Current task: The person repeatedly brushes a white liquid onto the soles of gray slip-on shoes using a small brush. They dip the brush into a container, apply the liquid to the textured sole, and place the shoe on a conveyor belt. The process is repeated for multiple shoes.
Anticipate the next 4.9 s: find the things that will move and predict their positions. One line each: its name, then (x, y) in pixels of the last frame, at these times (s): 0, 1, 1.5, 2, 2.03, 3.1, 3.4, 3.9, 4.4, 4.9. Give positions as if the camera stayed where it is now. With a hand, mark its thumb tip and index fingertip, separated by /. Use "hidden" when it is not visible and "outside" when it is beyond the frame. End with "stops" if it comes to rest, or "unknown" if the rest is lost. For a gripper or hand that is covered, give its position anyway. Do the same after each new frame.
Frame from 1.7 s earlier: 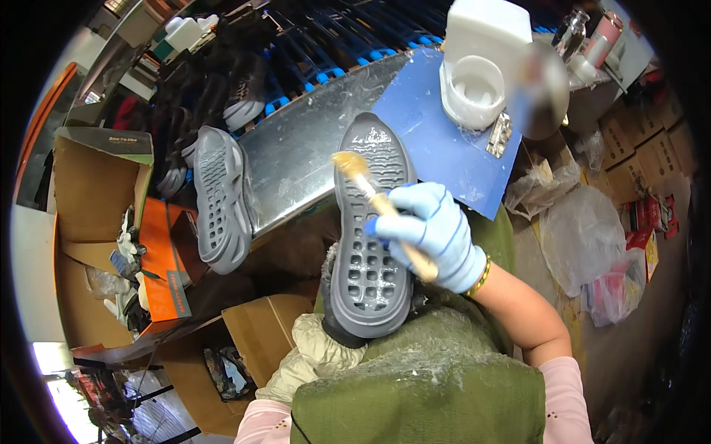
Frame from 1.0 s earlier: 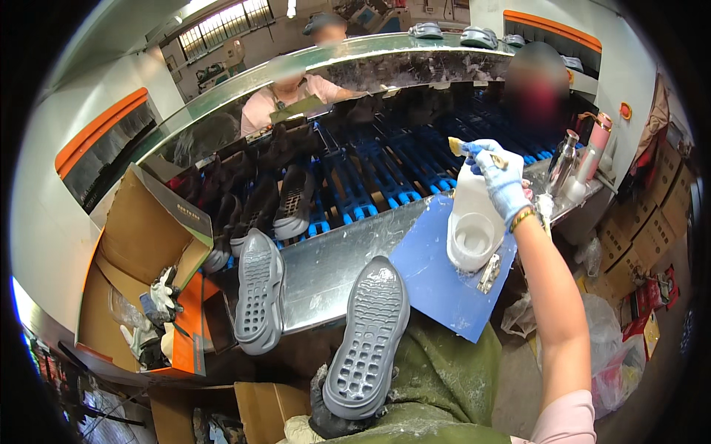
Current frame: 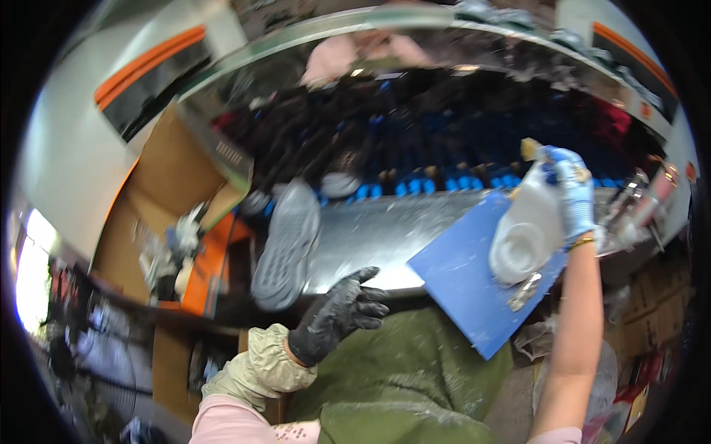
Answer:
small wooden-handled brush: (552, 162) (557, 163) (556, 162) (550, 217) (549, 229) (414, 317) (456, 276) (418, 336) (428, 336) (540, 256)
gray shoe sole: (264, 178) (343, 162) (375, 158) (407, 275) (402, 284) (402, 316) (401, 329) (405, 323) (411, 315) (415, 308)
left hand: (347, 281)/(370, 269) (328, 145)/(314, 138) (374, 161)/(364, 154) (365, 276)/(364, 241) (361, 285)/(360, 249) (376, 327)/(404, 332) (367, 335)/(401, 341) (377, 332)/(402, 336) (369, 328)/(391, 326) (372, 316)/(410, 318)
right hand: (557, 157)/(551, 149) (556, 159)/(551, 152) (558, 159)/(553, 152) (556, 212)/(548, 206) (554, 222)/(547, 218) (411, 319)/(410, 320) (444, 279)/(443, 278) (409, 341)/(408, 340) (410, 344)/(406, 340) (549, 245)/(540, 245)

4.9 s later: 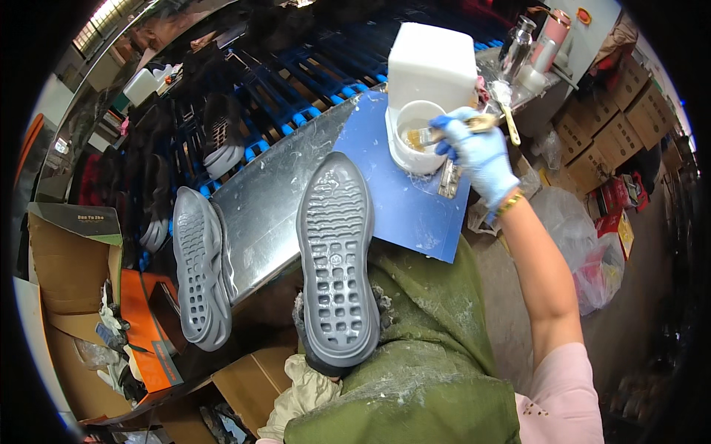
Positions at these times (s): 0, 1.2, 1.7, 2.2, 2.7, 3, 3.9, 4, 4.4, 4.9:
small wooden-handled brush: (447, 131) (445, 130) (341, 193) (343, 165) (328, 187) (333, 149) (400, 284) (427, 278) (410, 284) (242, 355)
gray shoe sole: (337, 259) (325, 261) (350, 267) (345, 272) (323, 292) (317, 293) (302, 253) (294, 251) (299, 242) (326, 251)
left hand: (304, 291)/(343, 269) (298, 277)/(346, 256) (339, 282)/(376, 268) (327, 290)/(373, 277) (294, 286)/(321, 272) (291, 287)/(322, 271) (298, 284)/(330, 258) (289, 293)/(316, 260) (297, 287)/(326, 266) (301, 295)/(347, 271)
right hand: (451, 115)/(440, 120) (436, 123)/(435, 125) (352, 204)/(344, 193) (340, 180)/(335, 175) (322, 196)/(318, 188) (329, 153)/(326, 152) (401, 278)/(399, 278) (414, 273)/(411, 275) (410, 267)/(407, 268) (270, 366)/(255, 352)

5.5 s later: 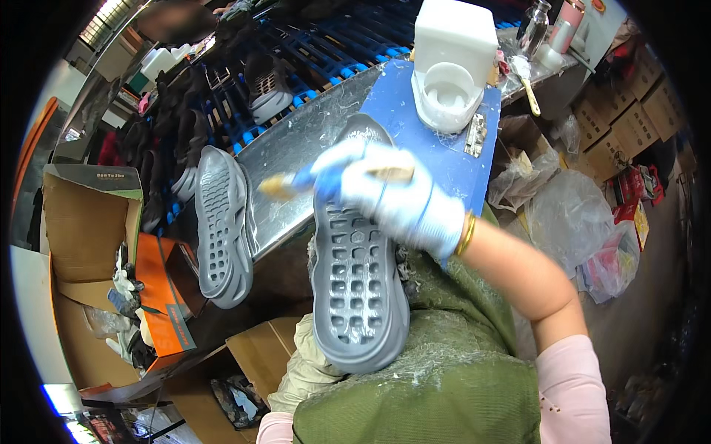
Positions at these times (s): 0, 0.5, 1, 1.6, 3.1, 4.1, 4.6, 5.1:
small wooden-handled brush: (328, 179) (370, 131) (422, 5) (432, 3) (383, 116) (383, 231) (400, 219) (470, 93)
gray shoe sole: (359, 246) (335, 231) (257, 52) outside hidden hidden hidden hidden
gray shoe sole: (223, 226) (223, 226) (223, 226) (226, 219) (362, 221) (363, 233) (361, 222) (358, 223)
left hand: (321, 249)/(358, 227) (299, 269)/(330, 241) (199, 59)/(279, 33) (200, 139)/(195, 125) (343, 249)/(376, 233) (334, 270)/(365, 254) (333, 262)/(365, 244) (332, 243)/(367, 227)
right hand: (333, 183)/(312, 180) (410, 136)/(368, 132) (444, 0)/outside outside (390, 103)/(378, 112) (384, 239)/(382, 238) (399, 218)/(386, 215) (463, 82)/(461, 89)

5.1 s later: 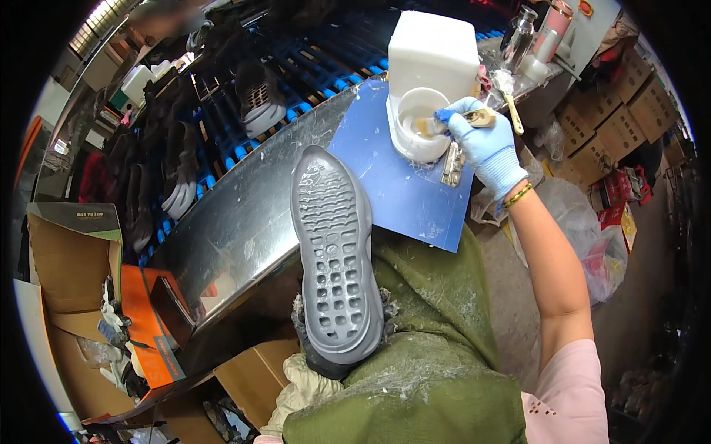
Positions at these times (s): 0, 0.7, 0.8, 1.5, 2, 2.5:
small wooden-handled brush: (450, 122) (384, 263) (383, 284) (467, 166) (389, 241) (322, 232)
gray shoe sole: (337, 254) (339, 231) (339, 230) (340, 263) (359, 273) (334, 294)
left hand: (310, 281)/(344, 264) (317, 272)/(349, 254) (317, 272)/(349, 253) (319, 270)/(364, 250) (344, 278)/(383, 263) (312, 278)/(353, 263)
right hand: (443, 111)/(440, 118) (388, 251)/(382, 244) (386, 272)/(378, 265) (479, 145)/(463, 144) (385, 237)/(381, 232) (329, 225)/(321, 220)

